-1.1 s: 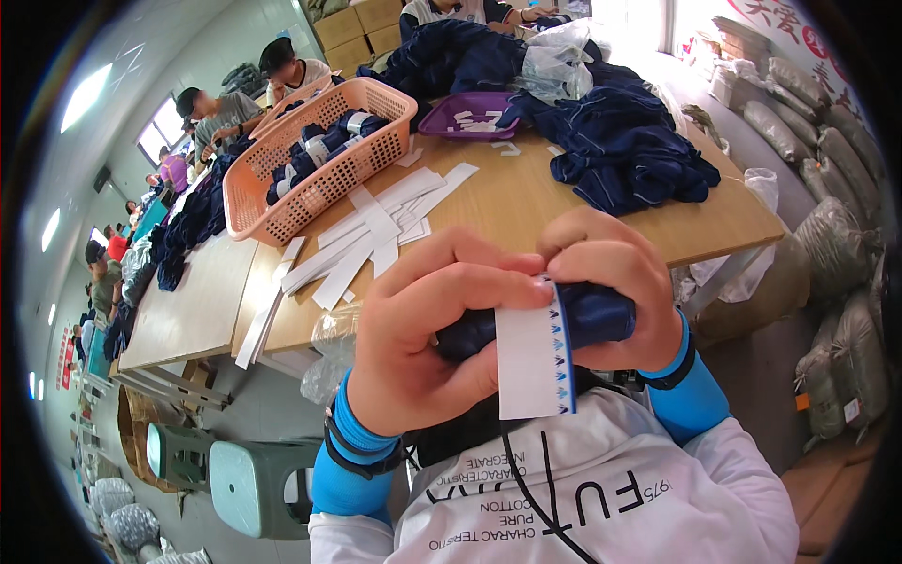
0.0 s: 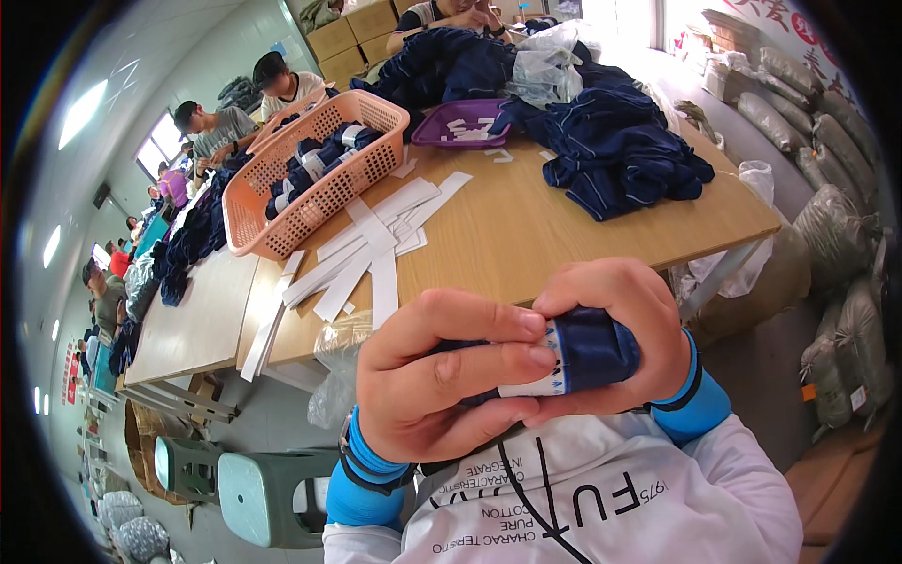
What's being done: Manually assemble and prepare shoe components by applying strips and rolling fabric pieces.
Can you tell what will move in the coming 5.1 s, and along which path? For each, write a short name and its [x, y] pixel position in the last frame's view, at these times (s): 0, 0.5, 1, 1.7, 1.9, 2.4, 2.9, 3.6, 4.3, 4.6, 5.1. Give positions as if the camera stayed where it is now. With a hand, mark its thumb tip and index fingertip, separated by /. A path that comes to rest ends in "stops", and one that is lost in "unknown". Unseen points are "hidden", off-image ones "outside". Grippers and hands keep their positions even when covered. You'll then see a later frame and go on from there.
navy fabric roll with white paper band: [538, 361] [536, 341] [525, 332] [523, 329] [522, 326] [477, 337] [482, 315] [541, 279] [549, 257] [557, 250] [592, 230]
small white adhesive backing scrap: hidden hidden hidden [515, 298] [515, 294] hidden hidden [508, 325] [487, 339] [525, 342] [460, 326]
left hand: [539, 407]/[543, 356] [499, 347]/[524, 333] [498, 327]/[521, 305] [506, 325]/[524, 308] [505, 320]/[525, 309] [489, 321]/[494, 314] [476, 311]/[476, 315] [495, 308]/[496, 311] [472, 321]/[477, 331] [512, 329]/[512, 337] [443, 319]/[443, 322]
right hand: [521, 415]/[550, 310] [523, 386]/[534, 305] [521, 370]/[532, 298] [524, 358]/[532, 297] [526, 351]/[530, 292] [512, 352]/[513, 296] [512, 343]/[524, 282] [528, 311]/[550, 249] [565, 268]/[561, 218] [570, 280]/[581, 219] [590, 241]/[596, 205]

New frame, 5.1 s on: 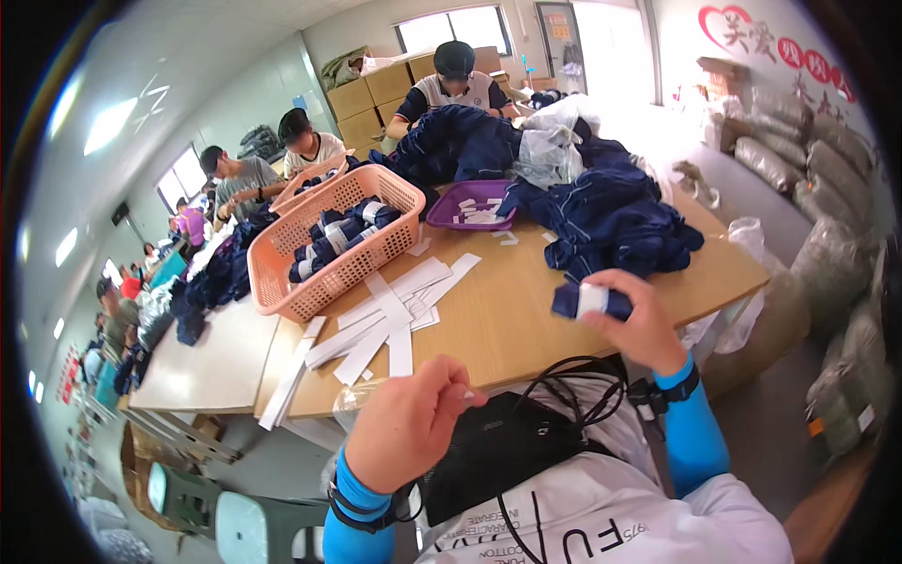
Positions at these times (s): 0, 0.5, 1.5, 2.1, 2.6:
navy fabric roll with white paper band: [592, 302] [568, 288] hidden [279, 287] [279, 287]
left hand: [454, 388]/[454, 391] [426, 194]/[437, 178] [412, 490]/[422, 458] [426, 542]/[423, 525] [443, 526]/[423, 515]
right hand: [585, 318]/[590, 285] [577, 298]/[577, 271] [384, 274]/[358, 237] [670, 442]/[679, 447] [631, 437]/[639, 427]

